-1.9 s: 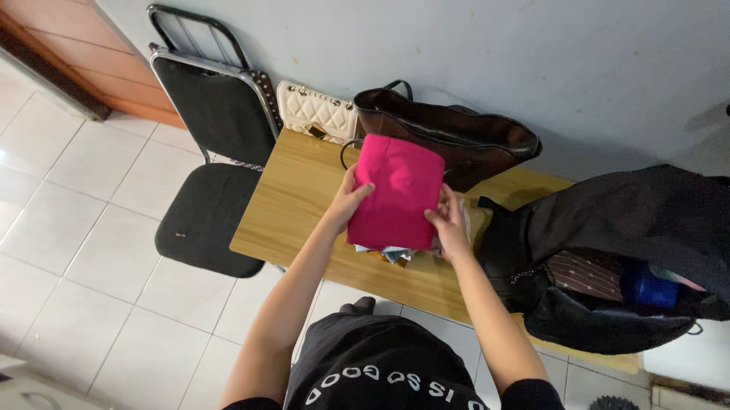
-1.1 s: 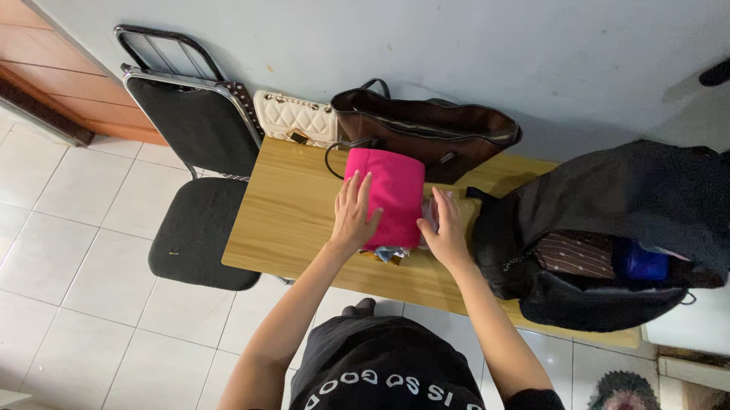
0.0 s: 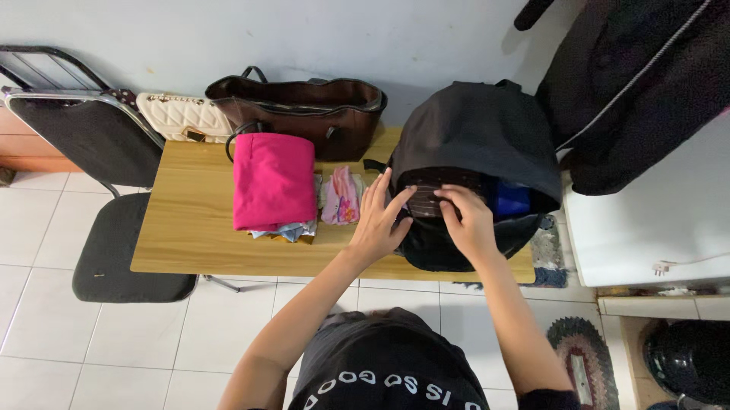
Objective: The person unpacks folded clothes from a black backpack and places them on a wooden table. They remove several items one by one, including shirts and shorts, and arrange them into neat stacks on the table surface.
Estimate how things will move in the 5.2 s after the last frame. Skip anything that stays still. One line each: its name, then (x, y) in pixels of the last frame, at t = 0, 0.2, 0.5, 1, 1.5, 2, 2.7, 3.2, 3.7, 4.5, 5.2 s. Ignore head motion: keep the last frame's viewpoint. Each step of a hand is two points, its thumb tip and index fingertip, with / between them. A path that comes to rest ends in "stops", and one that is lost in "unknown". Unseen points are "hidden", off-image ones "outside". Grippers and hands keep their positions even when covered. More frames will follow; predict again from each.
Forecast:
brown striped shorts: (433, 196) (434, 200) (440, 191) (438, 195) (454, 193) (473, 207) (388, 210) (312, 211) (270, 172) (272, 171) (264, 169)
left hand: (409, 220)/(413, 187) (414, 224)/(415, 188) (416, 230)/(410, 184) (411, 232)/(407, 184) (416, 222)/(406, 178) (432, 224)/(411, 181) (372, 244)/(323, 182) (314, 221)/(248, 184) (231, 179)/(212, 153) (266, 197)/(256, 169) (308, 192)/(299, 155)
right hand: (443, 201)/(438, 191) (439, 214)/(438, 183) (432, 230)/(432, 182) (446, 203)/(446, 173) (477, 204)/(472, 174) (506, 211)/(495, 179) (415, 191)/(399, 176) (320, 214)/(336, 160) (300, 168)/(298, 151) (307, 165)/(319, 147) (314, 179)/(327, 144)

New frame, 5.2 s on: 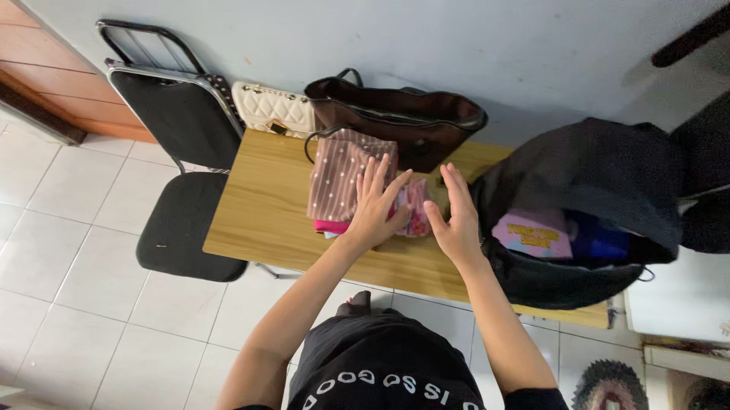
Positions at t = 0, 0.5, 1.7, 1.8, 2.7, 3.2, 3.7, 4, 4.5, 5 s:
light pink shirt with yellow lettering: (533, 233) (533, 233) (517, 229) (516, 230) (538, 221) (549, 252) (490, 254) (421, 264) (331, 262) (290, 253)
left hand: (408, 210)/(409, 173) (492, 244)/(502, 206) (502, 260)/(499, 212) (502, 259)/(499, 211) (505, 249)/(506, 234) (516, 235)/(535, 236) (450, 259)/(456, 236) (397, 270)/(393, 235) (299, 276)/(301, 242) (246, 257)/(251, 238)
right hand: (427, 201)/(445, 168) (519, 243)/(523, 225) (503, 251)/(505, 214) (507, 251)/(503, 220) (573, 227)/(569, 216) (585, 286)/(568, 272) (498, 328)/(482, 286) (452, 264)/(446, 229) (370, 251)/(354, 250) (321, 250)/(321, 228)

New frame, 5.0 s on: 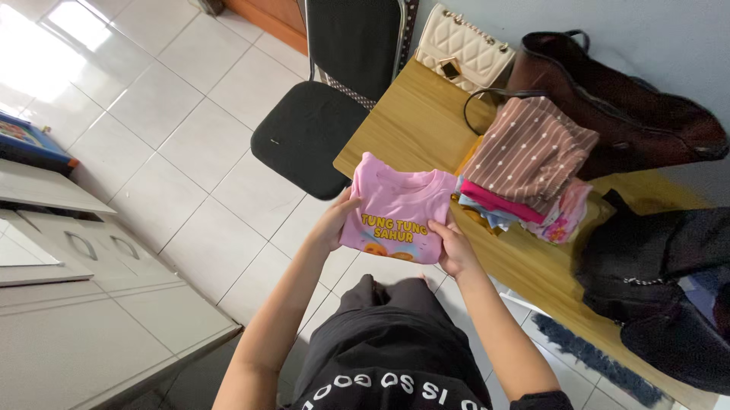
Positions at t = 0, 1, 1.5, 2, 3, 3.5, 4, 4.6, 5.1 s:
light pink shirt with yellow lettering: (399, 212) (411, 158) (414, 150) (414, 136) stops
light blue cartoon shirt: (707, 298) (707, 298) (707, 298) (707, 298) (707, 298) (707, 298) (707, 298) (707, 298) (665, 287)
left hand: (360, 199)/(366, 182) (374, 144)/(379, 129) (379, 160)/(386, 140) (386, 161)/(397, 137) (462, 215)/(491, 187) (537, 308)/(576, 285) (598, 345)/(647, 330) (681, 307)/outside (664, 304)/(715, 270)
right hand: (430, 222)/(434, 199) (427, 173)/(440, 162) (416, 177)/(441, 157) (414, 161)/(440, 140) (480, 231)/(527, 224) (552, 333)/(610, 337) (639, 388)/(701, 394) outside (665, 302)/(687, 275)

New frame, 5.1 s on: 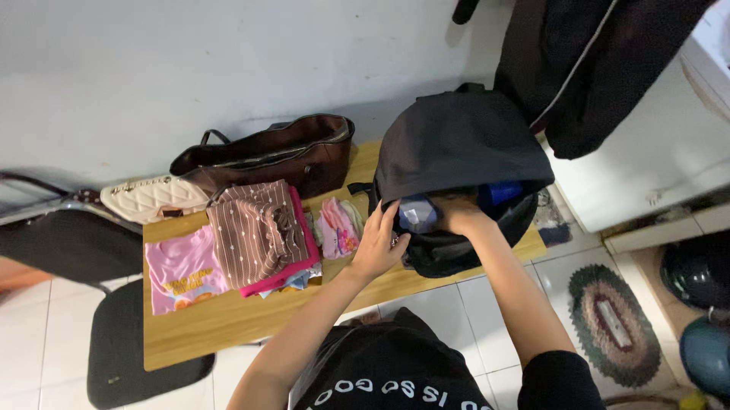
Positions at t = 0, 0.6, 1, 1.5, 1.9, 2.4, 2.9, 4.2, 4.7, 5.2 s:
light blue cartoon shirt: (420, 213) (418, 215) (423, 216) (416, 211) (421, 209) (436, 209) (462, 225) (272, 318) (211, 326) (212, 293)
left hand: (407, 237)/(397, 199) (417, 245)/(396, 210) (423, 247)/(401, 214) (424, 242)/(399, 211) (426, 241)/(403, 208) (427, 243)/(404, 208) (424, 254)/(415, 246) (258, 350)/(215, 336) (166, 349)/(152, 323) (169, 308)/(168, 291)
right hand: (426, 223)/(425, 193) (436, 215)/(414, 196) (437, 198)/(439, 179) (430, 212)/(438, 179) (426, 213)/(435, 181) (440, 193)/(439, 182) (484, 204)/(482, 206) (321, 260)/(289, 283) (247, 302)/(243, 304) (236, 285)/(237, 274)

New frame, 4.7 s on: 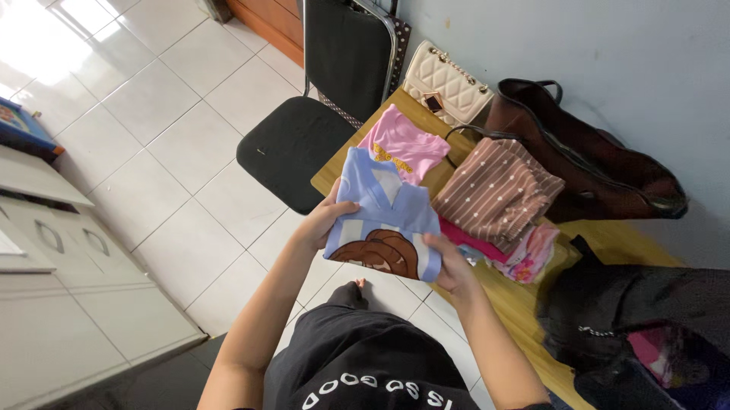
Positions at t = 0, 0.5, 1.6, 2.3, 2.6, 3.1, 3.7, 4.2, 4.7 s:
light blue cartoon shirt: (383, 219) (383, 187) (401, 148) (386, 146) stops
pink owl shirt: (652, 353) (652, 353) (652, 353) (652, 353) (652, 353) (652, 353) (652, 353) (608, 313) (611, 313)
left hand: (356, 206)/(356, 173) (355, 167)/(360, 153) (366, 163)/(368, 133) (430, 180)/(445, 144) (482, 219)/(504, 183) (576, 315)/(618, 287) (612, 355)/(655, 324) (628, 359)/(672, 326) (637, 363)/(688, 326)
right hand: (425, 234)/(409, 227) (404, 201)/(407, 193) (393, 185)/(423, 164) (446, 195)/(481, 166) (496, 230)/(541, 206) (594, 328)/(636, 311) (662, 359)/(671, 345) (595, 326)/(631, 323) (601, 317)/(640, 304)

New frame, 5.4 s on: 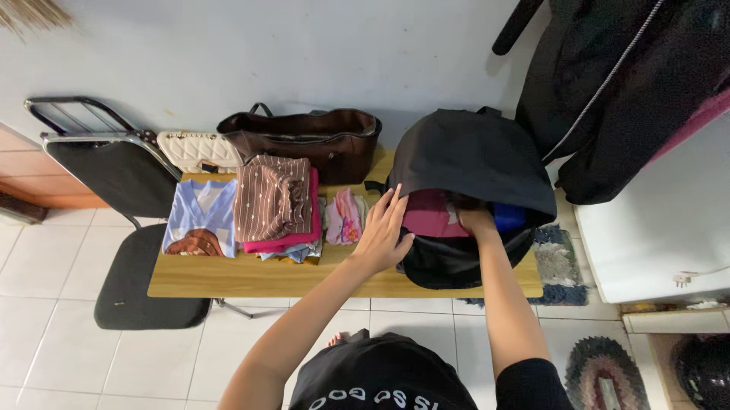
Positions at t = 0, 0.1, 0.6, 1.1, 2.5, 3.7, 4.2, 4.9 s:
pink owl shirt: (433, 214) (435, 214) (438, 216) (458, 224) (261, 280) (185, 196) (223, 209) (174, 199)
left hand: (411, 236)/(404, 195) (410, 236)/(404, 196) (409, 236)/(400, 198) (402, 236)/(399, 234) (216, 290)/(237, 272) (155, 200)/(163, 183) (192, 237)/(190, 219) (181, 232)/(174, 211)
right hand: (449, 207)/(461, 191) (451, 205)/(457, 193) (457, 195)/(457, 191) (474, 217)/(466, 210) (328, 219)/(289, 245) (229, 204)/(234, 185) (263, 241)/(270, 223) (204, 237)/(208, 206)

